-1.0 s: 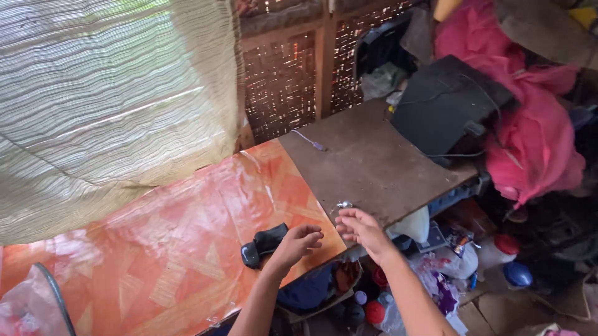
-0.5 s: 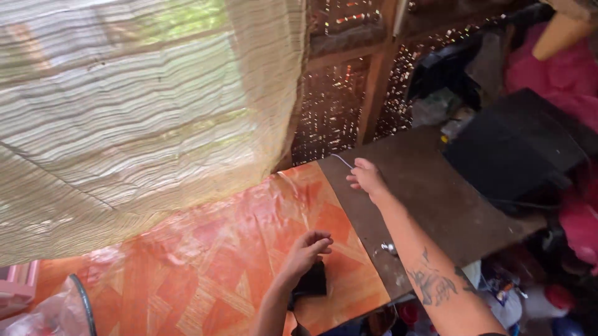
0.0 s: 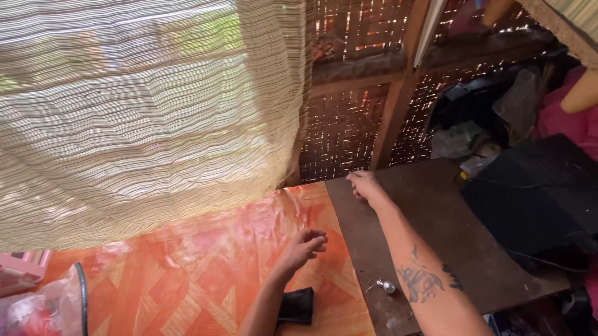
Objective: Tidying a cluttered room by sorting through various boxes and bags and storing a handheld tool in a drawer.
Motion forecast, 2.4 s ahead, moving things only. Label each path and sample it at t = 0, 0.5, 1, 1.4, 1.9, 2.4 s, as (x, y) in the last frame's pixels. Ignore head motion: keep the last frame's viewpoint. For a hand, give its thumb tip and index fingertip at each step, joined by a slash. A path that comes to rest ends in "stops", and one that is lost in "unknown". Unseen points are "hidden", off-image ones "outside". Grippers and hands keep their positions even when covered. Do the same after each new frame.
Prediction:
light purple cable: (367, 179) (379, 167) (372, 139) (379, 121) (367, 136) (344, 176)
left hand: (321, 238)/(324, 236) (350, 195)/(348, 193) (353, 182)/(350, 177) (378, 157)/(369, 146) (362, 158)/(360, 156) (341, 145)/(343, 145)
right hand: (349, 176)/(348, 181) (384, 149)/(378, 153) (380, 113)/(371, 119) (383, 99)/(372, 106) (400, 119)/(384, 125) (401, 171)/(394, 171)

